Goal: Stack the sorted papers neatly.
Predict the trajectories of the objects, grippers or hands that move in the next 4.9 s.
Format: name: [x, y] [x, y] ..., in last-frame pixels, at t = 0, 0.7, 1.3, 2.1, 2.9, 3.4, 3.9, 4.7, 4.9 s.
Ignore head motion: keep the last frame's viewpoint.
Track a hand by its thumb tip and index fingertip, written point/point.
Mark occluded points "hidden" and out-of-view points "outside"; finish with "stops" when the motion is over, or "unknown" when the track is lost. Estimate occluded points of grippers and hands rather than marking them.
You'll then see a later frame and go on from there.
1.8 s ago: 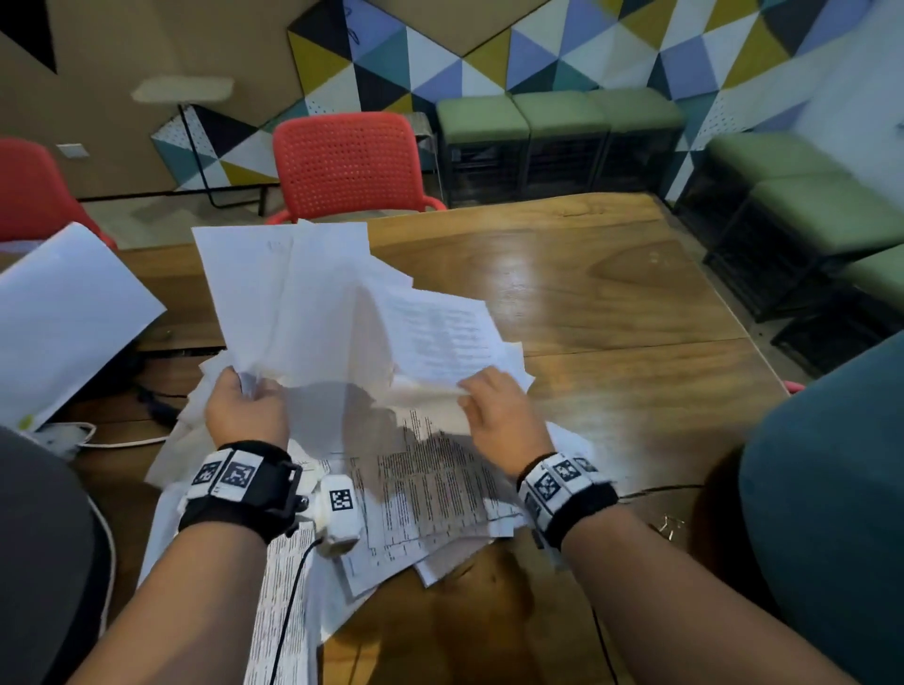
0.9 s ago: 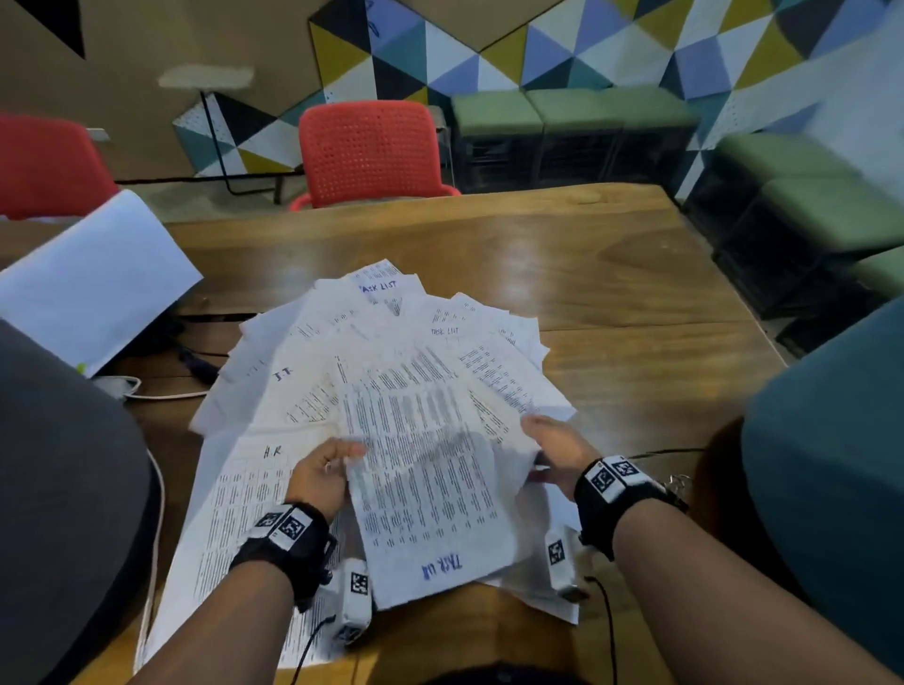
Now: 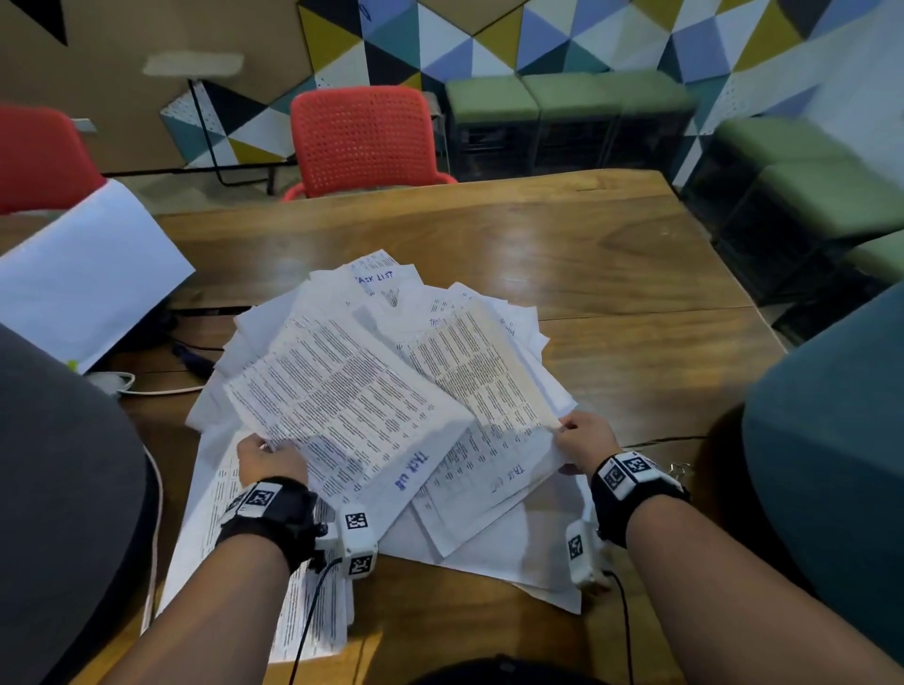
bunch of task list sheets: [346, 410] [455, 421] [380, 395] [442, 354] [376, 451] [389, 441] [395, 441] [376, 446] [376, 440]
left hand: [282, 446]/[266, 438] [380, 407]/[382, 330] [330, 414]/[315, 420] [374, 361]/[366, 347] [326, 466]/[304, 462] [334, 451]/[315, 405] [287, 427]/[358, 444] [322, 456]/[285, 444] [320, 451]/[263, 411]
right hand: [564, 439]/[552, 440] [523, 379]/[496, 363] [538, 411]/[532, 384] [548, 315]/[546, 306] [525, 427]/[526, 411] [529, 327]/[530, 324] [400, 448]/[386, 445] [472, 419]/[480, 377] [492, 414]/[483, 385]

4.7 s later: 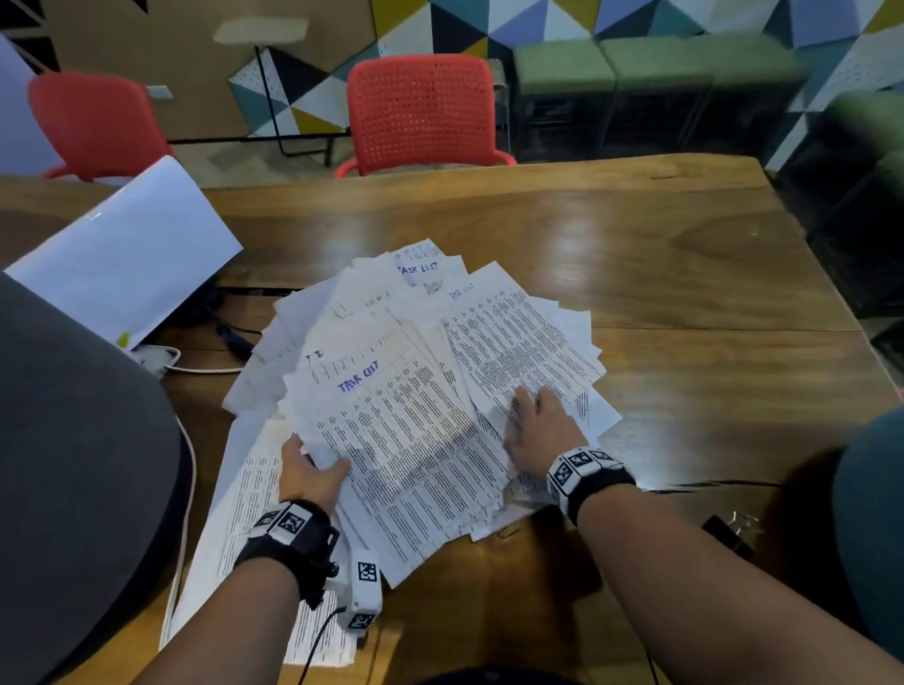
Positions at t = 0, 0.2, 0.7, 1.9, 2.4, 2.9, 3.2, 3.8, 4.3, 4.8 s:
bunch of task list sheets: [403, 452] [403, 446] [444, 447] [478, 407] [502, 377] [507, 366] [520, 404] [505, 379] [358, 471] [272, 548]
left hand: [347, 458]/[312, 440] [345, 453]/[291, 406] [369, 406]/[358, 415] [423, 396]/[409, 371] [461, 441]/[429, 447] [418, 375]/[399, 336] [439, 387]/[427, 350] [431, 413]/[425, 395] [274, 462]/[272, 446] [194, 545]/[200, 531]
right hand: [507, 433]/[520, 387] [530, 430]/[523, 397] [485, 462]/[471, 433] [556, 354]/[556, 326] [575, 352]/[589, 305] [564, 361]/[579, 317] [575, 388]/[605, 327] [572, 399]/[568, 375] [432, 448]/[442, 378] [358, 522]/[339, 493]

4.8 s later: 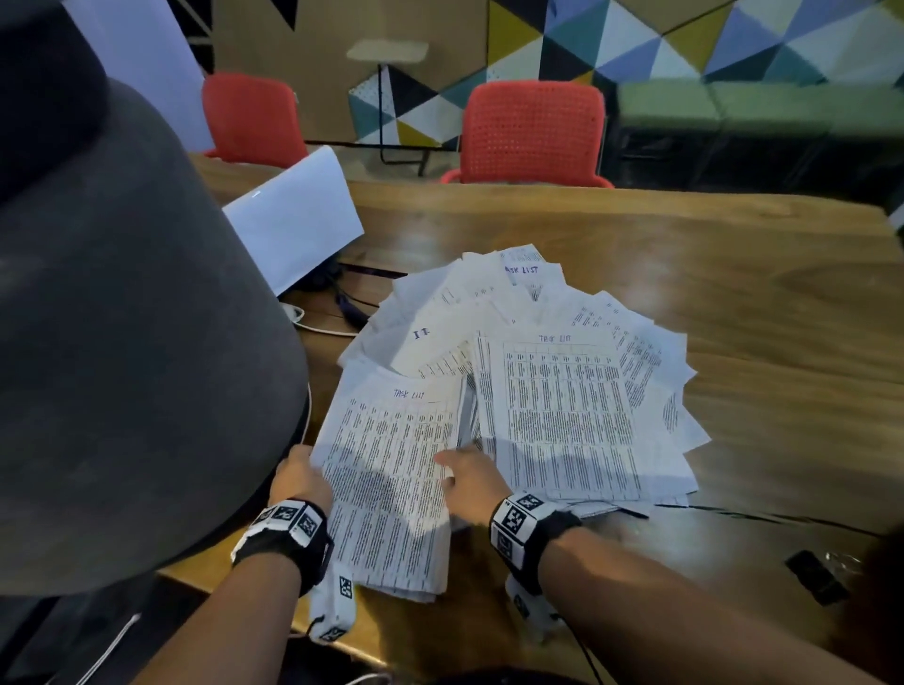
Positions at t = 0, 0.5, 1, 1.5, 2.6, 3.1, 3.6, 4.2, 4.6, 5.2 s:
bunch of task list sheets: [391, 477] [403, 440] [403, 440] [403, 440] [403, 440] [403, 440] [403, 440] hidden hidden hidden
bunch of task list sheets: [562, 417] [562, 417] [592, 401] [623, 380] [636, 348] [646, 357] [634, 338] [440, 438] [394, 479] [403, 471]
left hand: [310, 470]/[314, 461] [363, 448]/[366, 417] [503, 413]/[480, 413] [521, 388]/[513, 372] [528, 370]/[525, 365] [548, 357]/[541, 318] [533, 349]/[532, 342] [361, 436]/[360, 398] [317, 475]/[317, 445] [448, 440]/[416, 402]
right hand: [453, 479]/[436, 452] [497, 441]/[485, 431] [669, 429]/[658, 418] [645, 407]/[653, 408] [657, 365]/[696, 337] [684, 362]/[719, 327] [685, 373]/[677, 358] [496, 450]/[482, 433] [454, 486]/[438, 465] [513, 439]/[508, 418]

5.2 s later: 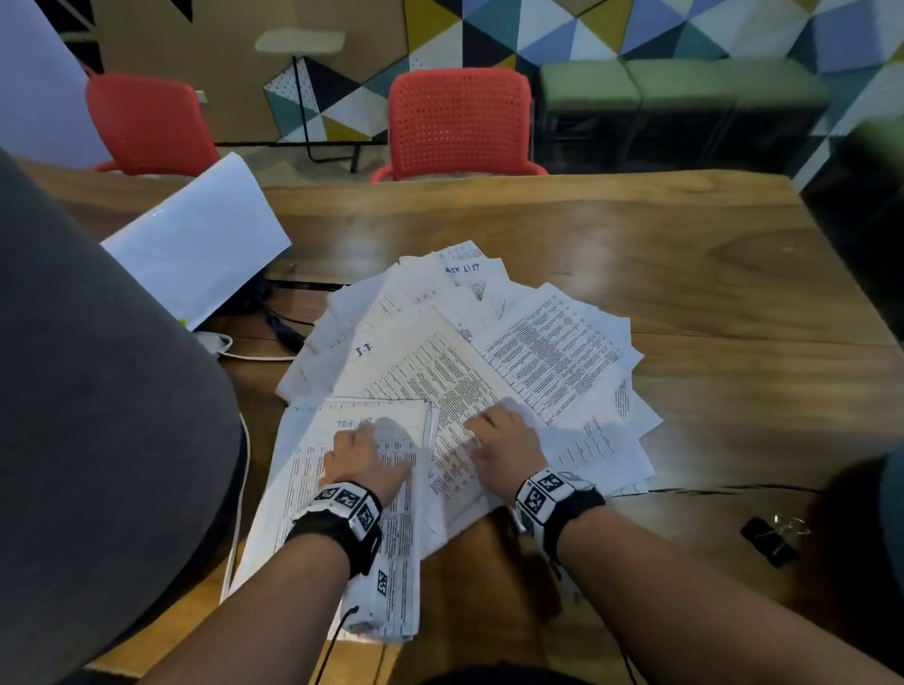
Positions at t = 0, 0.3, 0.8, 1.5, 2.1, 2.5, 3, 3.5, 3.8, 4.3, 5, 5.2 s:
thick stack of printed papers: [339, 501] [333, 491] [329, 490] [315, 494] [311, 494] [310, 488] [361, 495] [392, 517] [391, 508] [402, 521] [419, 464] [415, 469]
spread pile of loose papers: [473, 374] [496, 347] [511, 359] [490, 376] [440, 374] [440, 374] [440, 374] [424, 339] [446, 343] [488, 370] [511, 386] [511, 386]
bunch of printed table sheets: [445, 403] [454, 382] [488, 386] [494, 384] [515, 393] [603, 367] [682, 417] stops
left hand: [405, 461]/[367, 424] [426, 481]/[383, 417] [406, 461]/[382, 405] [376, 462]/[351, 423] [366, 463]/[336, 426] [369, 462]/[346, 428] [377, 420]/[369, 412] [329, 373]/[300, 356] [355, 367]/[338, 349] [376, 339]/[355, 304] [359, 457]/[349, 448] [357, 470]/[351, 460]
right hand: [472, 450]/[465, 428] [475, 478]/[451, 439] [528, 465]/[498, 430] [462, 502]/[428, 467] [466, 455]/[443, 429] [506, 426]/[487, 363] [407, 470]/[414, 473] [459, 497]/[456, 497] [460, 506]/[458, 506] [459, 496]/[453, 497] [469, 438]/[474, 421] [463, 442]/[482, 419]

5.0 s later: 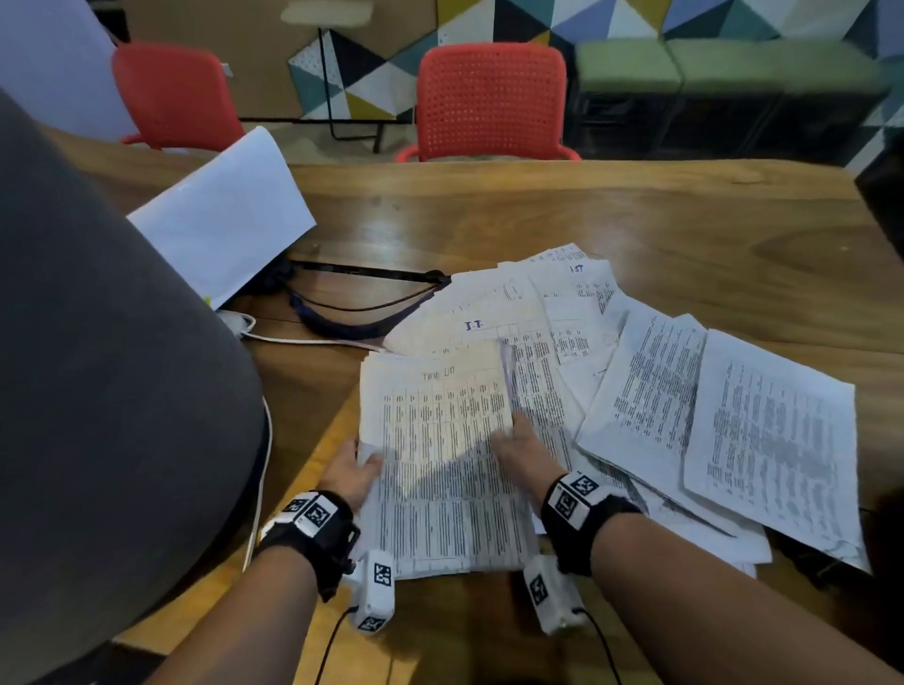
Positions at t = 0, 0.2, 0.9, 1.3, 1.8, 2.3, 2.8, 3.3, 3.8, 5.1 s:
thick stack of printed papers: [442, 459] [435, 467] [377, 492] [371, 494] [376, 487] stops
bunch of printed table sheets: [727, 424] [727, 424] [727, 424] [727, 424] [727, 424] [737, 422] [624, 383] [560, 432] [552, 437] [558, 481]
left hand: [382, 449]/[370, 438] [378, 462]/[372, 451] [317, 474]/[286, 441] [306, 486]/[282, 428] [450, 435]/[443, 402] [514, 473]/[518, 430] [492, 369]/[517, 398] [480, 453]/[479, 432] [470, 463]/[472, 454] [496, 467]/[478, 438]
right hand: [496, 436]/[501, 418] [489, 439]/[509, 416] [444, 496]/[452, 415] [449, 487]/[440, 460] [583, 450]/[579, 421] [648, 484]/[660, 432] [621, 472]/[593, 430] [669, 442]/[663, 391] [645, 423]/[675, 393] [649, 443]/[633, 428]

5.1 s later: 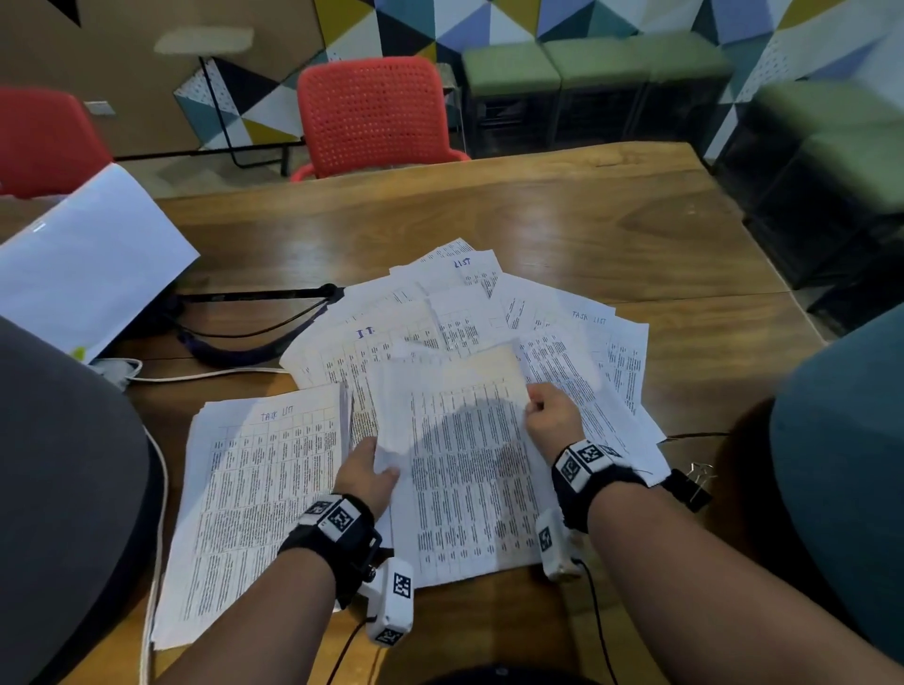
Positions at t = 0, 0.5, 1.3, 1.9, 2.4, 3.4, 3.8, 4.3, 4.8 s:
bunch of printed table sheets: [459, 463] [412, 345] [429, 362] [294, 479] [266, 508] [259, 501] stops
few printed table sheets: [586, 395] [586, 395] [586, 395] [586, 395] [586, 395] [534, 422] [539, 422] [544, 331] [490, 316]
left hand: [396, 461]/[379, 437] [353, 396]/[339, 363] [371, 400]/[366, 381] [214, 487]/[209, 485] [185, 536]/[186, 508] [432, 454]/[434, 415] [436, 474]/[448, 424] [441, 473]/[450, 422] [409, 365]/[411, 334]
right hand: [534, 410]/[520, 400] [491, 337]/[487, 307] [503, 380]/[500, 364] [377, 467]/[360, 431] [350, 506]/[337, 480] [597, 430]/[595, 400] [602, 421]/[612, 394] [616, 345]/[614, 344] [555, 338]/[553, 306]

